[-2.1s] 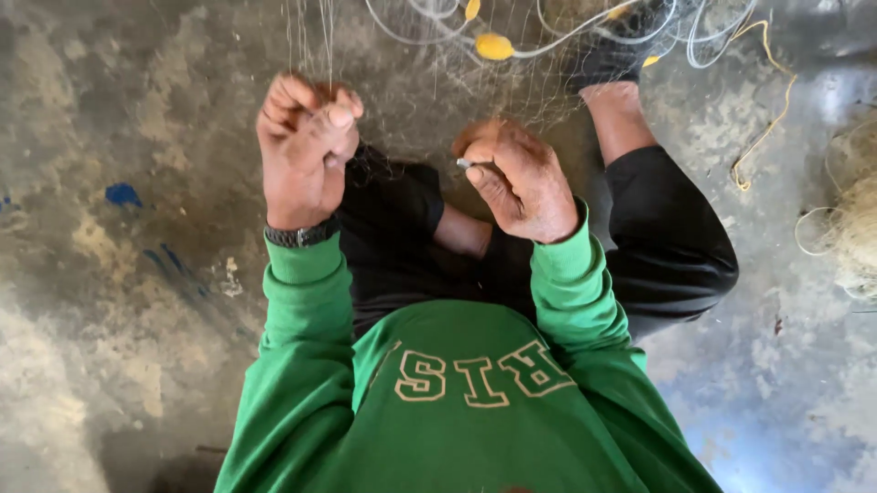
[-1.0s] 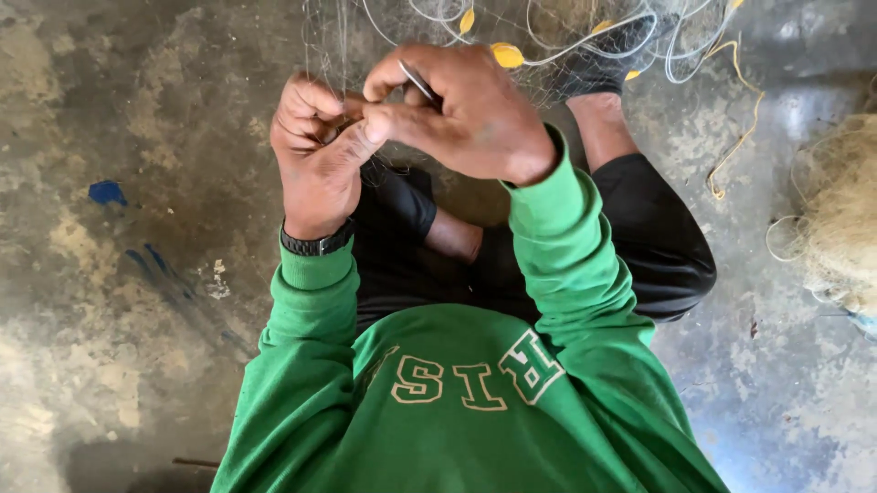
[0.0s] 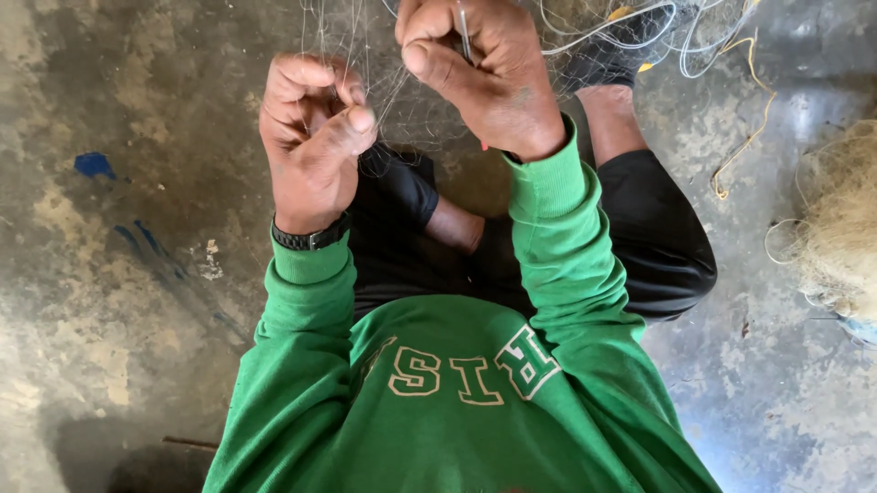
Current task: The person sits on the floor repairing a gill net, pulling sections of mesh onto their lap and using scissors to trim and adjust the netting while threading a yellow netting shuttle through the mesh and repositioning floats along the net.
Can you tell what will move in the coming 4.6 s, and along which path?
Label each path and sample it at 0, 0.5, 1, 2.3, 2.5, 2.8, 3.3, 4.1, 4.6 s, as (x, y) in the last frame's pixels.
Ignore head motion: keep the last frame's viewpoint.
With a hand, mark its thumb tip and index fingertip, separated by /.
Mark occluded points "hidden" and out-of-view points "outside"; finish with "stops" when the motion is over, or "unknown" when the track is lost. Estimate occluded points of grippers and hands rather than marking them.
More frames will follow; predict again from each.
red-handled scissors: (467, 48) (434, 45) (447, 67) (439, 296) (433, 246) (417, 176) (420, 174) (426, 170) (435, 168)
gill net with yellow floats: (400, 75) (386, 69) (384, 64) (444, 73) (443, 79) (438, 68) (440, 65) stops
left hand: (369, 110)/(331, 84) (379, 108)/(336, 84) (373, 100)/(334, 89) (361, 92)/(317, 105) (371, 96)/(324, 118) (376, 105)/(326, 124) (377, 109)/(331, 126) (387, 117)/(343, 138) (394, 120)/(347, 139)
right hand: (406, 52)/(429, 71) (386, 41)/(400, 74) (398, 63)/(401, 75) (425, 276)/(429, 289) (422, 230)/(429, 238) (398, 155)/(410, 165) (398, 151)/(411, 158) (402, 151)/(422, 154) (408, 140)/(425, 153)

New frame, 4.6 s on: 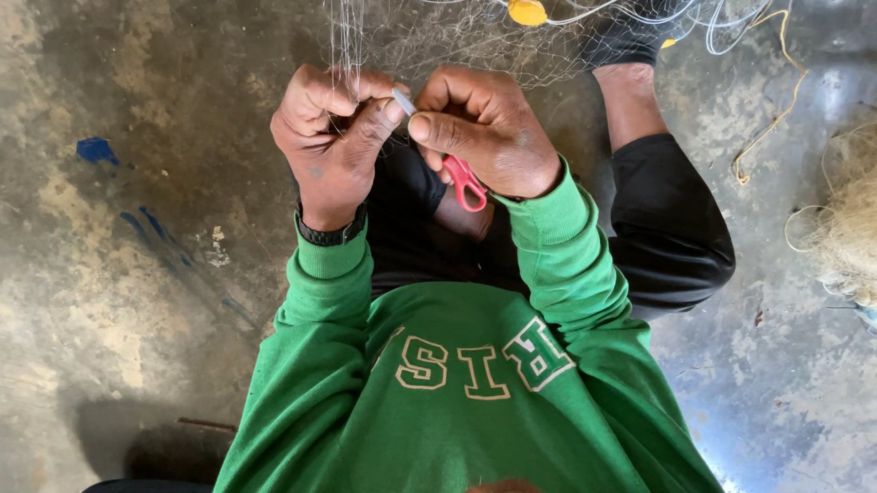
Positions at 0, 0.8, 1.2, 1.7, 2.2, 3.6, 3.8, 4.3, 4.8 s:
red-handled scissors: (441, 153) (443, 145) (421, 161) (429, 155) (467, 142) (428, 159) (428, 159) (449, 156) (425, 173)
gill net with yellow floats: (452, 37) (449, 36) (450, 41) (450, 36) (434, 42) (450, 43) stops
left hand: (397, 101)/(346, 122) (389, 96)/(338, 107) (393, 98)/(338, 115) (393, 100)/(341, 117) (348, 82)/(324, 106) (386, 103)/(338, 96) (393, 109)/(342, 102) stops
right hand: (412, 124)/(430, 137) (425, 114)/(432, 126) (410, 139)/(419, 137) (412, 126)/(422, 132) (459, 108)/(455, 109) (411, 134)/(421, 140) (408, 133)/(421, 140) (428, 121)/(429, 134) (413, 152)/(423, 149)

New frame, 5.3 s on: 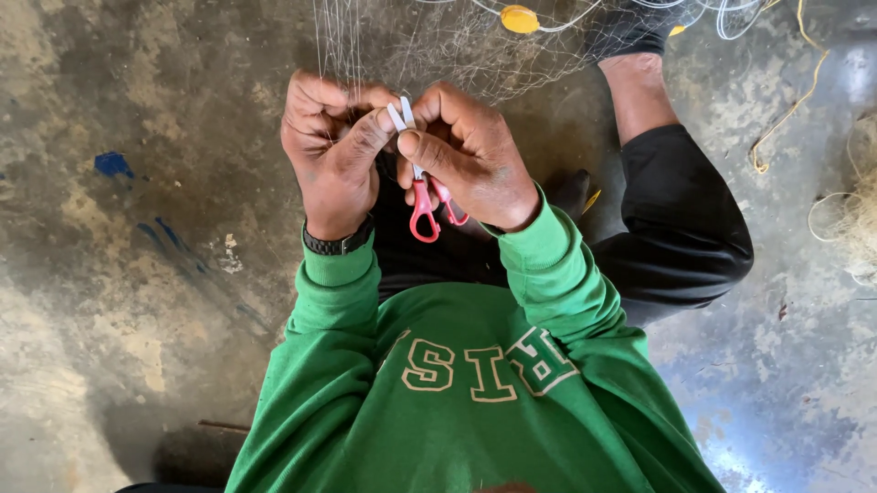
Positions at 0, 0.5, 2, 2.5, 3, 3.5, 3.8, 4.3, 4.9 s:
red-handled scissors: (418, 170) (417, 165) (423, 162) (385, 144) (410, 166) (414, 214) (459, 207) (468, 205) (491, 165)
gill net with yellow floats: (445, 48) (451, 50) (437, 36) (349, 26) (316, 47) (344, 67) (371, 70) (410, 44) (410, 51)
left hand: (389, 111)/(343, 104) (387, 106)/(353, 100) (391, 114)/(356, 96) (301, 99)/(275, 78) (248, 87)/(221, 80) (255, 156)/(231, 122) (263, 191)/(235, 157) (339, 129)/(305, 111) (348, 122)/(321, 119)
right hand: (402, 141)/(413, 145) (405, 137)/(414, 140) (400, 135)/(408, 137) (365, 131)/(379, 128) (390, 152)/(388, 149) (395, 212)/(390, 208) (445, 206)/(437, 203) (455, 202)/(447, 200) (484, 160)/(476, 156)

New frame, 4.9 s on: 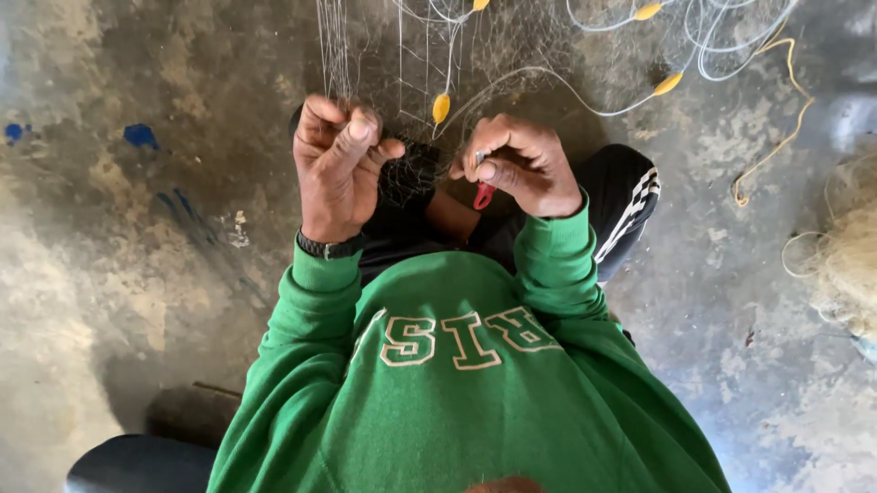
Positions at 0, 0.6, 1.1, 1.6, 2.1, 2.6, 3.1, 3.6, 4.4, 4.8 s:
red-handled scissors: (484, 178) (488, 188) (513, 206) (492, 227) (493, 214) (488, 219) (489, 217) (501, 209) (528, 166) (432, 160)
gill net with yellow floats: (425, 75) (433, 110) (446, 124) (460, 131) (449, 112) (448, 114) (457, 116) (451, 118) (441, 107) (441, 105)
left hand: (366, 128)/(343, 123) (404, 154)/(369, 126) (359, 152)/(330, 123) (408, 153)/(354, 136) (336, 128)/(322, 117) (406, 142)/(369, 124) (411, 143)/(369, 103) (406, 142)/(365, 121) (406, 149)/(372, 148) (406, 155)/(372, 148)
right hand: (478, 173)/(472, 169) (490, 179)/(485, 175) (518, 195)/(510, 187) (493, 216)/(483, 213) (492, 200)/(487, 195) (487, 203)/(479, 201) (487, 200)/(480, 200) (501, 193)/(495, 188) (524, 159)/(523, 152) (444, 159)/(447, 158)

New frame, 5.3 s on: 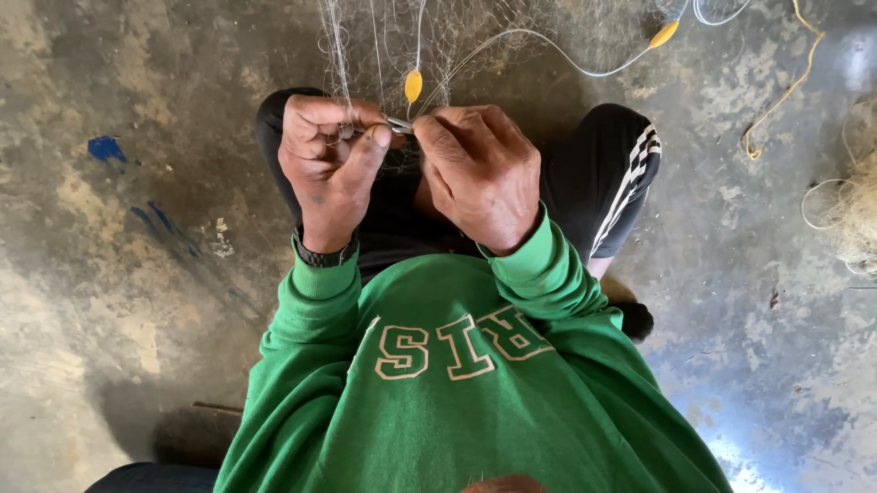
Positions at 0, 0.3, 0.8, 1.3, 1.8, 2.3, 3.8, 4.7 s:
red-handled scissors: (404, 127) (401, 130) (394, 138) (396, 137) (388, 125) (415, 116) (523, 141) (509, 111)
gill net with yellow floats: (411, 55) (412, 55) (400, 60) (397, 67) (402, 59) (427, 49) (455, 64) (439, 49)
left hand: (385, 125)/(359, 122) (383, 131)/(351, 121) (358, 127)/(323, 123) (341, 129)/(312, 127) (372, 135)/(333, 132) (402, 126)/(367, 116) (373, 118)/(351, 87) (360, 120)/(349, 110)
right hand: (428, 128)/(419, 123) (422, 129)/(416, 125) (415, 138)/(410, 133) (410, 139)/(410, 131) (407, 123)/(403, 121) (431, 121)/(428, 119) (540, 112)/(524, 118) (519, 83)/(512, 82)

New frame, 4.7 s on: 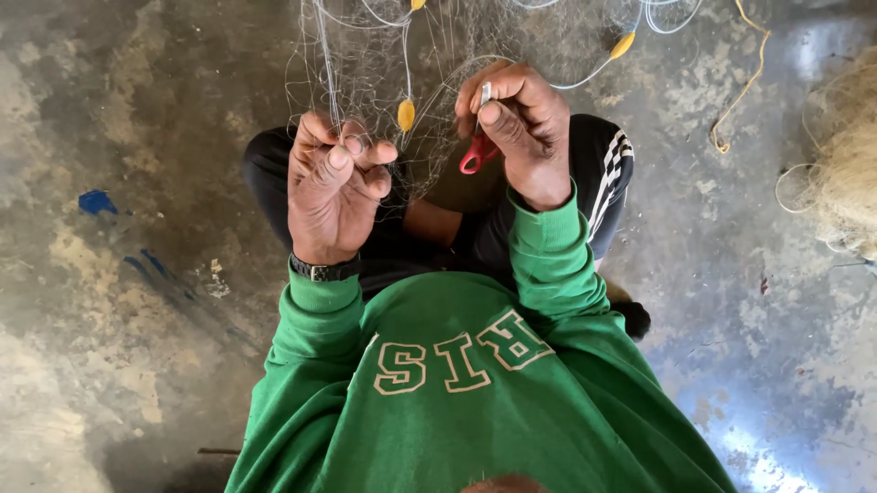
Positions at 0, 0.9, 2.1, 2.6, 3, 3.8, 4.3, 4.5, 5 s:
red-handled scissors: (481, 133) (423, 190) (424, 180) (401, 169) (407, 170) (400, 173) (422, 162) (392, 171) (387, 189)
gill net with yellow floats: (411, 82) (386, 73) (380, 72) (375, 62) (370, 61) (361, 65) (361, 74) (363, 71) (369, 68)
left hand: (343, 153)/(332, 145) (350, 149)/(317, 153) (332, 139)/(307, 143) (337, 147)/(313, 149) (334, 148)/(312, 151) (346, 137)/(303, 143) (319, 122)/(298, 145) (317, 118)/(302, 148) (344, 127)/(313, 153)
right hand: (487, 106)/(481, 106) (409, 163)/(411, 170) (407, 149)/(427, 159) (369, 136)/(390, 141) (372, 121)/(394, 141) (385, 147)/(383, 146) (422, 113)/(421, 117) (421, 142)/(421, 136) (374, 162)/(388, 165)

